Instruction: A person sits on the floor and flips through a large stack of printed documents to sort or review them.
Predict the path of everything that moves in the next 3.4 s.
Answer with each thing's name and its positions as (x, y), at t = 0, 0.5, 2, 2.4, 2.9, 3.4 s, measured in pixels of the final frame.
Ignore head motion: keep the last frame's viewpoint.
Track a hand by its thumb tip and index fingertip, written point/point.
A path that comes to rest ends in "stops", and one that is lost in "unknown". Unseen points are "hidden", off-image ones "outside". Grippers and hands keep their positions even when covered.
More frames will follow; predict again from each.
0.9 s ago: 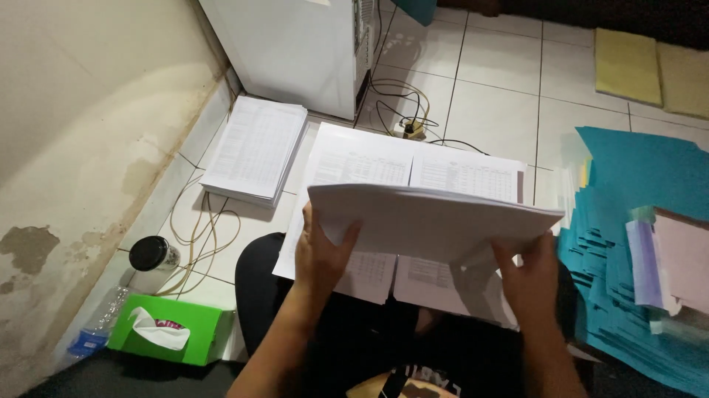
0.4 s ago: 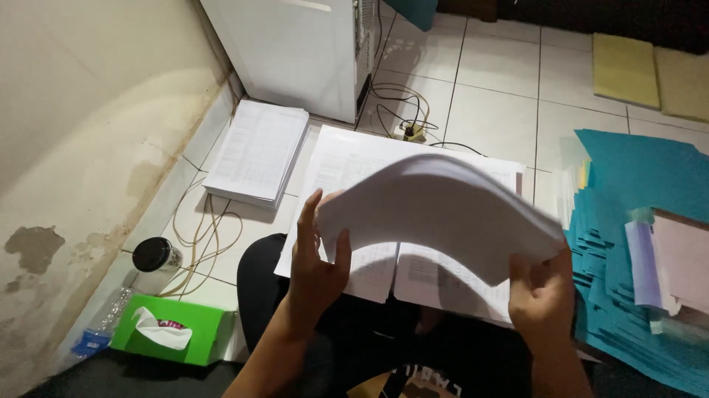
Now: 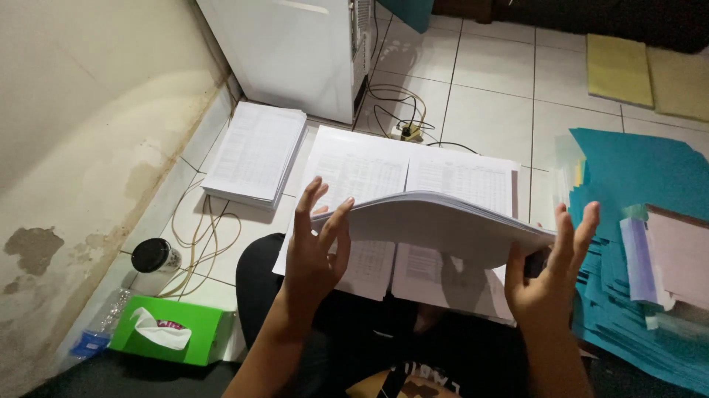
stack of printed white documents: (432, 226) (440, 209) (426, 215) (471, 220) (475, 203) (543, 187)
left hand: (340, 221)/(350, 202) (348, 214)/(357, 202) (382, 254)/(379, 224) (405, 221)/(380, 185) (393, 219)/(395, 211) (320, 255)/(402, 225)
right hand: (515, 244)/(565, 215) (505, 231)/(511, 242) (490, 257)/(505, 214) (491, 246)/(499, 224) (477, 257)/(481, 238) (518, 229)/(534, 211)

